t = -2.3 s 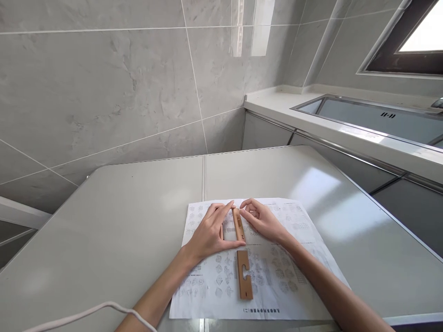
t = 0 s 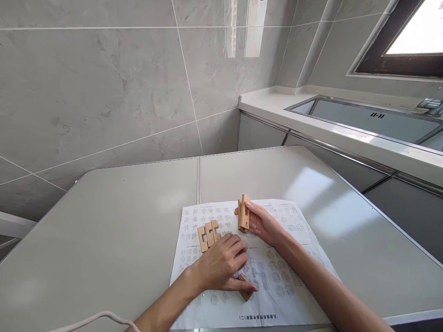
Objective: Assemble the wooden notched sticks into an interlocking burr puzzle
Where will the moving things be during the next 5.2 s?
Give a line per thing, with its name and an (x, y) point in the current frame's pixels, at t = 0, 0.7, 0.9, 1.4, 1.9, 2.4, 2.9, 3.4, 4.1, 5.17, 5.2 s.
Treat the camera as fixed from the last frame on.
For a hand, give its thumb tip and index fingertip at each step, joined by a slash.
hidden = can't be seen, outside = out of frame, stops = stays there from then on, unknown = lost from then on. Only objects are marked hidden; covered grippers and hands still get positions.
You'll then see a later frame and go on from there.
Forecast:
brown wooden slat with a side notch: (243, 289) (246, 273) (245, 266) (243, 261) (237, 252) (238, 251) (238, 250) (239, 256) (239, 261) stops
tan notched wooden slat: (240, 215) (241, 215) (240, 215) (236, 222) (240, 227) (239, 225) (238, 226) (237, 229) stops
brown wooden slat with a central slot: (245, 213) (245, 213) (245, 213) (242, 221) (257, 206) (249, 206) (241, 205) (242, 208) (245, 212) stops
left hand: (261, 297)/(239, 270) (249, 258)/(239, 263) (245, 244)/(245, 247) (242, 239)/(246, 242) (236, 232)/(235, 247) (236, 231)/(234, 246) (235, 231)/(234, 246) (236, 234)/(233, 247) stops
right hand: (245, 201)/(236, 214) (246, 201)/(237, 209) (245, 202)/(237, 211) (241, 210)/(234, 218) (254, 197)/(252, 211) (250, 199)/(241, 203) (244, 206)/(233, 201) (244, 211)/(235, 203) (247, 216)/(238, 206) (254, 212)/(239, 204) (254, 212)/(239, 204)

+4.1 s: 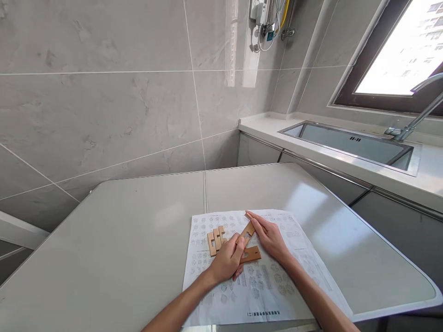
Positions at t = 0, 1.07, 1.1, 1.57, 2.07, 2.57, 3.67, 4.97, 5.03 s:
brown wooden slat with a central slot: (251, 218) (252, 217) (252, 216) (251, 217) (250, 217) (249, 219) (248, 219) (242, 227) (242, 227)
right hand: (253, 221)/(245, 213) (259, 216)/(245, 211) (259, 216)/(245, 211) (258, 218)/(244, 212) (254, 217)/(243, 212) (252, 221)/(242, 214) (252, 224)/(243, 212) (245, 232)/(234, 221) (246, 230)/(234, 221)

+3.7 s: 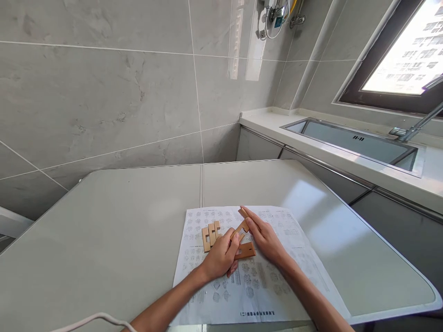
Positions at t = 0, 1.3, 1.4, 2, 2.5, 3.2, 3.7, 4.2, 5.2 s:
brown wooden slat with a side notch: (244, 251) (245, 251) (245, 250) (242, 244) (244, 245) (241, 236) (245, 232) (243, 213) (236, 224)
tan notched wooden slat: (241, 231) (243, 225) (242, 225) (234, 226) (235, 225) (229, 219) (230, 220) (232, 222) (240, 233)
brown wooden slat with a central slot: (245, 215) (238, 223) (238, 223) (234, 220) (236, 218) (230, 214) (230, 213) (231, 215) (242, 224)
left hand: (242, 234)/(236, 246) (243, 234)/(241, 245) (242, 233)/(242, 244) (238, 229)/(236, 241) (241, 231)/(237, 242) (234, 226)/(235, 236) (234, 225)/(235, 236) (235, 227)/(236, 236) (243, 242)/(245, 248)
right hand: (248, 220)/(240, 207) (241, 228)/(230, 216) (242, 227)/(230, 217) (243, 226)/(235, 215) (243, 225)/(237, 214) (250, 219)/(251, 232) (251, 217)/(257, 231) (253, 215)/(248, 214) (246, 223)/(242, 225)

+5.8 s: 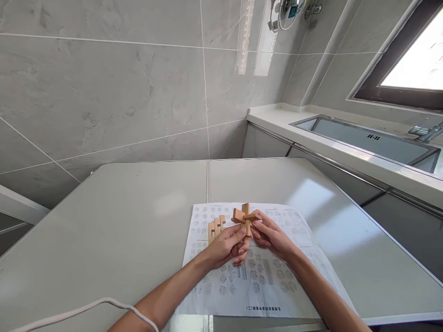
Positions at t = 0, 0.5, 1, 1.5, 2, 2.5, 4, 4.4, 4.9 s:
brown wooden slat with a side notch: (241, 217) (241, 214) (240, 215) (239, 215) (261, 200) (276, 204) (281, 202) stops
tan notched wooden slat: (247, 222) (245, 221) (246, 221) (245, 220) (261, 199) (277, 203) (286, 202) stops
brown wooden slat with a central slot: (250, 217) (247, 216) (248, 217) (247, 217) (262, 201) (276, 198) (283, 202) stops
pale notched wooden stick: (211, 232) (211, 232) (211, 232) (211, 232) (211, 232) (211, 232) (211, 232) (211, 241) hidden
left hand: (246, 229)/(249, 238) (243, 225)/(243, 237) (243, 227)/(240, 239) (244, 227)/(243, 240) (247, 230)/(242, 238) (248, 236)/(242, 240) (219, 207)/(219, 211) (223, 217)/(222, 211) (226, 222)/(228, 215)
right hand: (252, 220)/(249, 223) (252, 219)/(251, 223) (252, 220)/(252, 225) (252, 219)/(245, 225) (266, 208)/(267, 212) (274, 207)/(279, 209) (256, 213)/(254, 217) stops

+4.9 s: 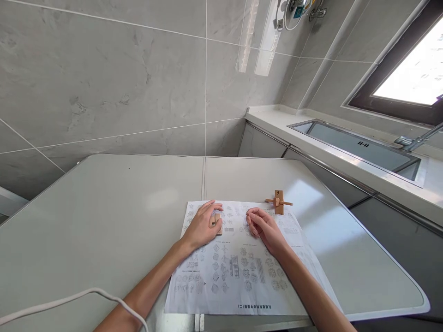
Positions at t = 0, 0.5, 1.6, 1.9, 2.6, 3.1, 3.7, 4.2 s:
pale notched wooden stick: hidden hidden hidden hidden (220, 233) (220, 232) (224, 225) (222, 214)
pale notched wooden stick: (213, 219) hidden (227, 240) stops
pale notched wooden stick: (218, 224) (220, 225) (233, 239) (236, 240) (236, 236) (236, 236) (238, 237) (235, 235)
left hand: (221, 220)/(224, 213) (228, 225)/(234, 222) (239, 254)/(247, 231) (240, 259)/(246, 230) (229, 256)/(230, 228) (231, 257)/(232, 223) (233, 248)/(230, 218) (231, 228)/(225, 205)
right hand: (250, 213)/(248, 217) (250, 213)/(247, 218) (249, 215)/(246, 218) (248, 215)/(246, 218) (247, 216)/(246, 219) (244, 219)/(242, 222) (237, 236)/(232, 231) (238, 245)/(230, 226)

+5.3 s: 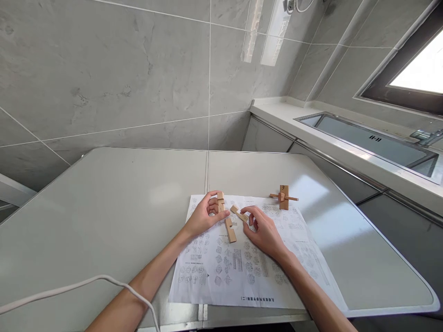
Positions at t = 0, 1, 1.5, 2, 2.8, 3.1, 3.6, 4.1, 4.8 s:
pale notched wooden stick: (221, 204) (228, 216) (231, 220) (232, 219) (231, 222) (229, 218) (225, 204) stops
pale notched wooden stick: (230, 231) (230, 231) (230, 231) (230, 231) (230, 231) (230, 231) (230, 232) (231, 231) (237, 219)
pale notched wooden stick: (239, 214) (237, 218) (233, 217) (231, 217) (231, 217) (231, 215) (225, 202) stops
left hand: (230, 213)/(224, 195) (240, 231)/(235, 205) (241, 238)/(237, 212) (241, 238)/(238, 210) (240, 241)/(235, 216) (239, 234)/(234, 211) (233, 215)/(227, 199) stops
right hand: (248, 223)/(241, 214) (244, 224)/(244, 217) (241, 225)/(241, 218) (240, 222)/(239, 218) (238, 223)/(240, 218) (239, 220)/(241, 214) (231, 242)/(230, 232) (231, 243)/(230, 233) (240, 220)/(236, 217)

